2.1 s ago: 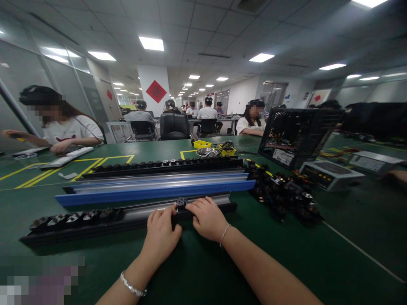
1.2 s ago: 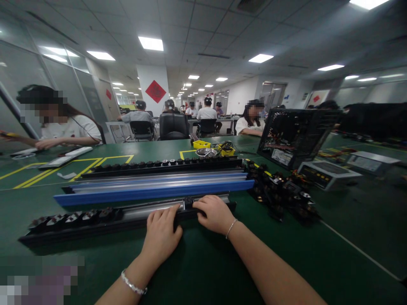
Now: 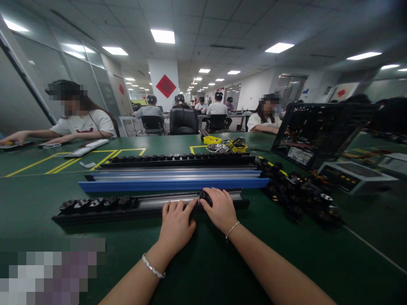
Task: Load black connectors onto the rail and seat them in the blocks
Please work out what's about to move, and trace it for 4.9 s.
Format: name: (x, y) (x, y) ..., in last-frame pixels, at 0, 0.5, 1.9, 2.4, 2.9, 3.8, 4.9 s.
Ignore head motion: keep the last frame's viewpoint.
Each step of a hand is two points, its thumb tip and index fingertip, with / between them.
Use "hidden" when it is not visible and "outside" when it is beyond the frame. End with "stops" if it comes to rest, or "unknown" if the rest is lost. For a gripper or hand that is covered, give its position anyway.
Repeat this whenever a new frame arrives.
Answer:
black connector block: (205, 196) (204, 196) (208, 196) (220, 194) (226, 193) (239, 191) (252, 188)
right hand: (203, 199)/(203, 190) (205, 199)/(203, 191) (206, 196)/(207, 190) (217, 195)/(218, 192) (224, 194)/(227, 189) (237, 192)/(241, 188) (252, 189)/(255, 183)

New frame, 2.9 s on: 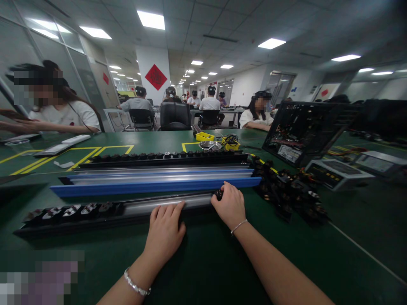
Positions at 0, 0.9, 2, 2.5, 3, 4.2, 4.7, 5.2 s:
black connector block: (219, 193) (232, 191) (245, 187) (271, 184) hidden hidden hidden hidden
left hand: (180, 220)/(185, 202) (180, 220)/(185, 203) (180, 220)/(185, 203) (179, 220)/(185, 202) (180, 220)/(185, 202) (134, 201)/(121, 192) (135, 202)/(128, 195) (138, 202)/(129, 196)
right hand: (217, 195)/(220, 189) (230, 192)/(234, 188) (245, 188)/(247, 183) (271, 185)/(274, 180) (277, 186)/(274, 179) (220, 191)/(219, 189) stops

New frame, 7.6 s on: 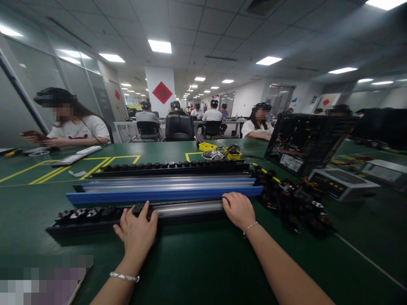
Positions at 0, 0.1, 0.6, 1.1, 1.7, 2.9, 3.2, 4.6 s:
black connector block with metal top: (138, 209) (140, 209) (142, 209) (143, 209) (145, 208) (150, 207) (153, 206) (162, 206)
left hand: (152, 210)/(147, 204) (153, 210)/(147, 203) (155, 210)/(149, 203) (156, 211)/(151, 203) (156, 210)/(153, 203) (160, 211)/(158, 203) (162, 211)/(161, 203) (170, 214)/(169, 202)

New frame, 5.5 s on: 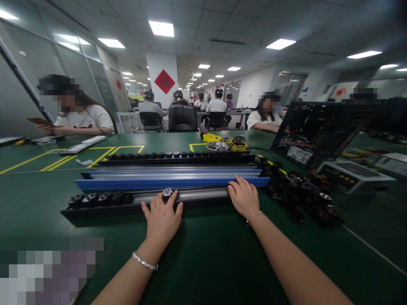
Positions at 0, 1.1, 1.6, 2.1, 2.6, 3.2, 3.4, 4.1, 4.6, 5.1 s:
black connector block with metal top: (168, 195) (174, 194) (176, 193) (177, 194) (177, 195) (178, 194) (180, 194) (185, 194) (189, 195) (191, 194)
left hand: (179, 203)/(175, 192) (178, 205)/(180, 195) (178, 206)/(182, 197) (173, 207)/(175, 196) (176, 204)/(171, 197) (177, 205)/(173, 196) (178, 205)/(175, 196) (180, 207)/(181, 196) (181, 210)/(184, 199) (182, 211)/(187, 199)
right hand: (230, 187)/(229, 184) (230, 187)/(228, 184) (230, 187)/(228, 184) (230, 187)/(228, 184) (230, 187)/(228, 184) (230, 187)/(228, 184) (230, 187)/(228, 184) (230, 187)/(228, 184) (221, 191)/(217, 186) (201, 208)/(195, 198)

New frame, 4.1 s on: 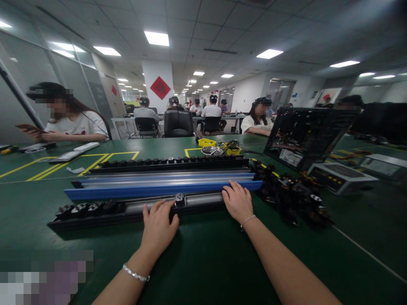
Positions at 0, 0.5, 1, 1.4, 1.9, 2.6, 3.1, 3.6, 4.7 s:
black connector block with metal top: (179, 200) (184, 201) (186, 200) (186, 200) (187, 199) (191, 199) (194, 199) (199, 197) (204, 197)
right hand: (224, 191)/(223, 188) (215, 196)/(212, 191) (195, 214)/(189, 204) (196, 215)/(189, 204) (196, 214)/(191, 204) (197, 213)/(193, 204) (199, 211)/(196, 205) (201, 207)/(202, 206) (207, 201)/(207, 205)

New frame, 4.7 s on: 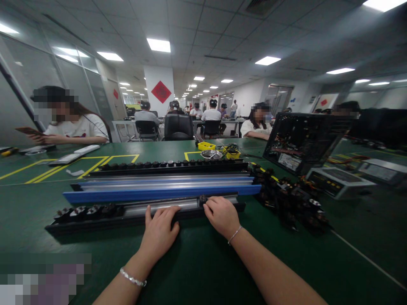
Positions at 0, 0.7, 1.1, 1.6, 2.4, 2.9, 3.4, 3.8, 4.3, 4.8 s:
black connector block with metal top: (203, 201) (206, 201) (209, 200) (213, 200) (222, 198) (225, 197) stops
right hand: (206, 205)/(206, 209) (203, 202)/(205, 196) (206, 202)/(208, 198) (211, 201)/(213, 197) (221, 200)/(223, 196) (225, 199)/(226, 195) stops

